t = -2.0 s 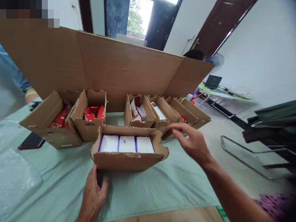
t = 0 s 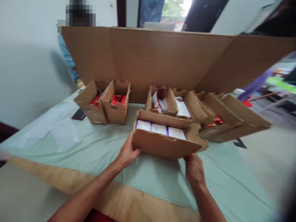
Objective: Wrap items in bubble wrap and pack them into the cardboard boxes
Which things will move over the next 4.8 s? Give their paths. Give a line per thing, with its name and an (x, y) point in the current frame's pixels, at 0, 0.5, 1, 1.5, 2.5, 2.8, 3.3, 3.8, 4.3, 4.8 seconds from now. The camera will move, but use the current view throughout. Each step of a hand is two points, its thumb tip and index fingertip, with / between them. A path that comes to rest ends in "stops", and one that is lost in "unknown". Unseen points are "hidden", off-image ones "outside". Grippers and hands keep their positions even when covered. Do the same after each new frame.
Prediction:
cardboard box with white and purple packs: (166, 137) (160, 139) stops
bubble wrap sheet: (63, 137) (63, 137) (64, 133) (110, 171) (135, 193) (135, 188) (132, 188) (139, 183) (139, 180) (137, 191)
left hand: (139, 149)/(136, 134) (67, 144)/(69, 139) (65, 143)/(68, 141) (92, 168)/(96, 158) (103, 185)/(104, 171) (124, 186)/(130, 173) (105, 192)/(117, 183) (113, 185)/(116, 173) (121, 167)/(121, 156) (117, 170)/(116, 171)
right hand: (187, 148)/(180, 149) (175, 158)/(177, 155) unknown

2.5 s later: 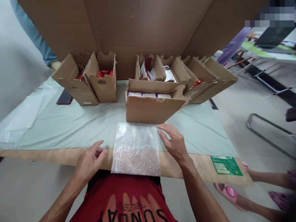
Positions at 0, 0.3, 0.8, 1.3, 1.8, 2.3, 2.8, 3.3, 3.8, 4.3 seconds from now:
bubble wrap sheet: (136, 149) (136, 148) (134, 149) (139, 143) (138, 142) (138, 150) (135, 152) (134, 150) (134, 144) (133, 143)
left hand: (109, 149)/(107, 142) (127, 148)/(130, 138) (112, 155)/(120, 147) (118, 147)/(118, 139) (121, 136)/(119, 128) (118, 138)/(118, 140) (127, 137)/(132, 133) (126, 165)/(133, 160) (127, 151)/(128, 148) (126, 148)/(128, 144)
right hand: (157, 130)/(152, 126) (142, 145)/(138, 137) (161, 170)/(151, 164) (163, 156)/(160, 148) (158, 145)/(162, 136) (155, 147)/(155, 145) (145, 168)/(142, 157) (148, 166)/(145, 159) (142, 152)/(141, 142) (143, 161)/(135, 153)

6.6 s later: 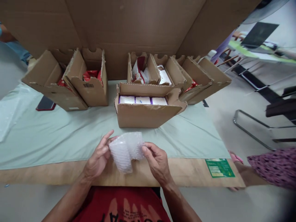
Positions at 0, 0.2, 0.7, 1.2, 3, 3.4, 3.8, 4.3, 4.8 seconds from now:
cardboard box with white and purple packs: (146, 107) (146, 107) (146, 107) (146, 107) (146, 107) (146, 107) (148, 108) (127, 128) (104, 123)
bubble wrap sheet: (126, 150) (128, 148) (132, 147) (148, 100) (144, 104) (118, 71) stops
left hand: (110, 145)/(114, 131) (111, 145)/(107, 130) (105, 144)/(100, 126) (126, 86)/(129, 89) unknown
right hand: (143, 147)/(139, 148) (148, 144)/(145, 146) (165, 148)/(169, 132) (181, 89)/(175, 94) (164, 101)/(157, 103) (187, 90)/(177, 90) (172, 119)/(172, 106) (152, 131)/(151, 119) (130, 107)/(131, 92)

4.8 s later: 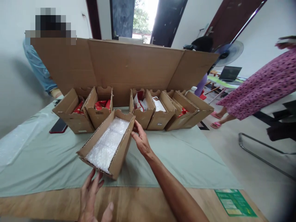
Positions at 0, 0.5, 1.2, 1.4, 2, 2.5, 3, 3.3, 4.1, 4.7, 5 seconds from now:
cardboard box with white and purple packs: (109, 145) (111, 138) (120, 124) (122, 116) (122, 103) stops
cardboard box with red snack packets: (100, 106) (100, 106) (100, 106) (100, 106) (100, 106) (100, 106) (111, 151) (135, 161) (136, 131) (139, 128) (136, 129)
left hand: (105, 194)/(95, 174) (113, 193)/(107, 172) (131, 169)/(125, 150) (134, 150)/(129, 135) (122, 154)/(124, 144) (96, 170)/(95, 159) (87, 170)/(76, 160) (99, 186)/(93, 173) (121, 149)/(117, 139) (73, 148)/(71, 139) (22, 151)/(14, 148)
right hand: (131, 131)/(132, 119) (130, 129)/(130, 119) (132, 135)/(128, 130) (135, 134)/(130, 131) (132, 136)/(128, 134) (103, 113)/(100, 109) (144, 159)/(142, 159) (170, 185)/(169, 163) (148, 147)/(149, 140) (151, 148)/(151, 144) (151, 147)/(152, 144)

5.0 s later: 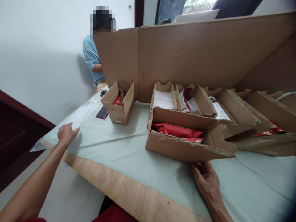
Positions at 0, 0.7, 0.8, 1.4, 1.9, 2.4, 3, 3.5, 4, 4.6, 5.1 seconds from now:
bubble wrap sheet: (76, 120) (91, 155) (99, 168) (155, 221) (162, 192) (159, 191) (165, 184) (162, 178) (164, 177) (161, 174) (164, 184)
left hand: (80, 128)/(77, 125) (79, 150)/(82, 147) (85, 162)/(92, 157) (133, 192)/(129, 188) (130, 171)/(130, 159) (136, 182)/(140, 179) (141, 169)/(144, 169) (141, 164)/(138, 157) (140, 163)/(141, 159) (140, 164)/(137, 150) (138, 172)/(136, 176)
right hand: (192, 164)/(193, 159) (191, 163)/(193, 156) (197, 166)/(200, 157) (188, 211)/(182, 193) (214, 215)/(212, 205) (188, 208)/(182, 205) (196, 187)/(191, 192) (193, 186)/(188, 180) (195, 185)/(190, 177) (191, 190)/(186, 190) outside/(195, 215)

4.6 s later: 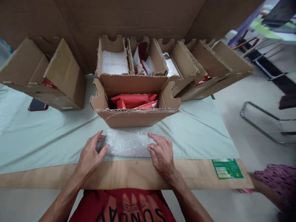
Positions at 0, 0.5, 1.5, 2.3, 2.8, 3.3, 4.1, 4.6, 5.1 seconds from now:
bubble wrap sheet: (128, 143) (128, 153) (133, 157) (134, 158) (137, 162) (138, 160) (137, 170) (138, 168) (137, 154)
left hand: (106, 144)/(102, 131) (102, 154)/(102, 158) (99, 165)/(112, 164) (112, 164)/(118, 160) (107, 178)/(108, 153) (111, 158)/(111, 148) (111, 147)/(112, 147) (120, 173)/(136, 173) (126, 167)/(128, 167)
right hand: (152, 147)/(148, 148) (155, 173)/(152, 168) (157, 147)/(155, 141) (163, 171)/(155, 170) (171, 168)/(166, 164) (168, 167)/(169, 157) (157, 191)/(158, 167) (149, 199)/(143, 190) (154, 175)/(156, 156)

